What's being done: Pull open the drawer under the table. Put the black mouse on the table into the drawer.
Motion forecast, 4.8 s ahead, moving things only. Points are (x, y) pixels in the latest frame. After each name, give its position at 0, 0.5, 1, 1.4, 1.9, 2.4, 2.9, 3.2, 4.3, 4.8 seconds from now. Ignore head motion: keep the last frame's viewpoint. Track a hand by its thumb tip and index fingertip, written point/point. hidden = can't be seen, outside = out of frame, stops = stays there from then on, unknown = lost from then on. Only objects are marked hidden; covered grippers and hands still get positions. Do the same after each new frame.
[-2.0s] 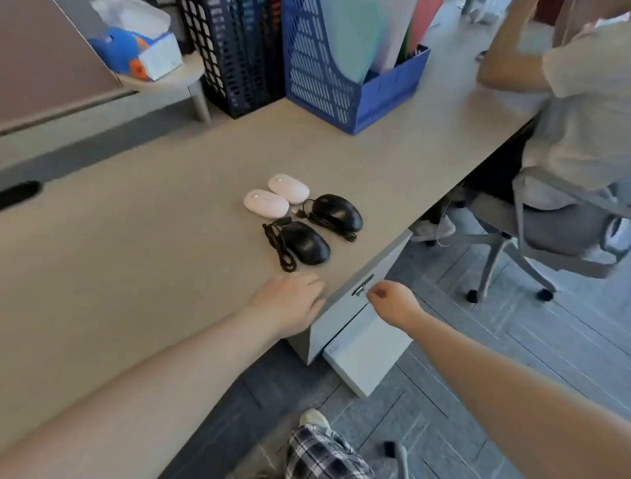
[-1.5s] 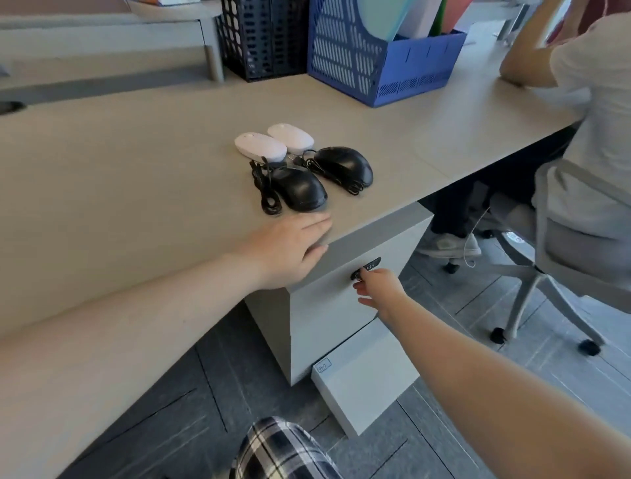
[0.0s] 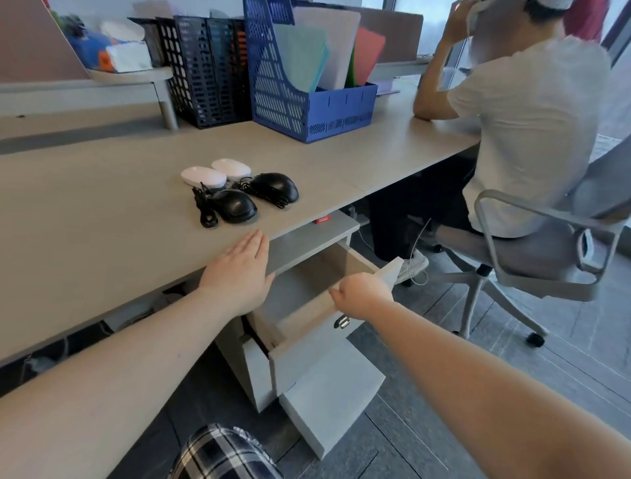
grey cabinet drawer: (320, 316) (343, 339) (341, 352) stops
black wired mouse: (233, 205) (233, 205) (233, 205) (237, 204) (243, 201) (309, 239) (310, 302) (301, 307) (301, 317) (301, 317)
black wired mouse: (273, 189) (273, 189) (273, 189) (274, 188) (272, 194) (343, 226) (346, 285) (327, 289) (328, 302) (328, 302)
left hand: (274, 266)/(264, 227) (277, 270)/(265, 233) (270, 240)/(260, 232) (264, 217)/(242, 179) (260, 215)/(252, 198) (309, 255)/(318, 232) (311, 306)/(318, 293) (305, 309)/(310, 296) (306, 278)/(310, 276) (236, 202)/(213, 181)
right hand: (333, 284)/(352, 307) (371, 312)/(393, 329) (328, 259)/(338, 273) (272, 195)/(287, 170) (268, 202)/(275, 182) (341, 244)/(347, 215) (345, 295)/(353, 279) (323, 297)/(330, 280) (330, 259)/(332, 266) (258, 193)/(264, 178)

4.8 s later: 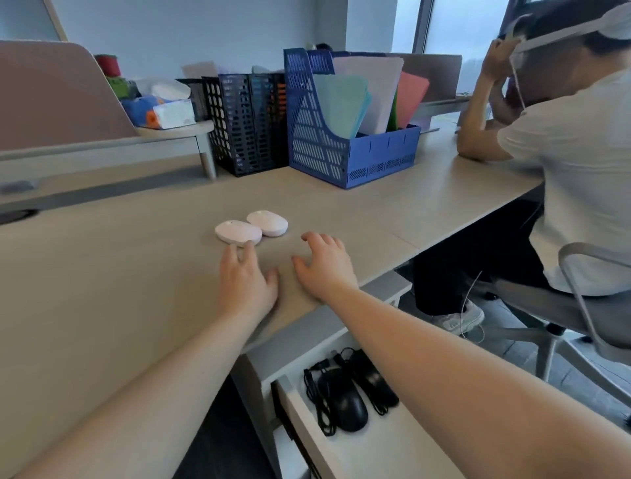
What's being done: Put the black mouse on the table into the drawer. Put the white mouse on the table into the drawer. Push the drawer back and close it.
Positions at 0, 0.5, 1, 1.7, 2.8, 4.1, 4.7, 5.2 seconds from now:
grey cabinet drawer: (380, 439) (380, 439) (380, 439) (380, 439) (380, 439) (386, 420) (354, 375) (347, 354)
white wireless mouse: (239, 232) (243, 232) (257, 252) (358, 361) (387, 459) (371, 448) (371, 448) hidden
white wireless mouse: (267, 223) (263, 220) (279, 238) (394, 357) (405, 429) (405, 430) (405, 430) hidden
left hand: (272, 265)/(248, 240) (263, 236)/(222, 212) (277, 263)/(245, 242) (388, 391)/(336, 318) outside/(385, 422) (330, 323)/(305, 281) (315, 284)/(299, 260) (310, 277)/(298, 253)
right hand: (297, 254)/(304, 235) (262, 229)/(272, 206) (276, 249)/(286, 223) (397, 385)/(404, 345) (422, 467)/(419, 427) (478, 416)/(527, 392) (400, 361)/(393, 350) (368, 344)/(368, 328)

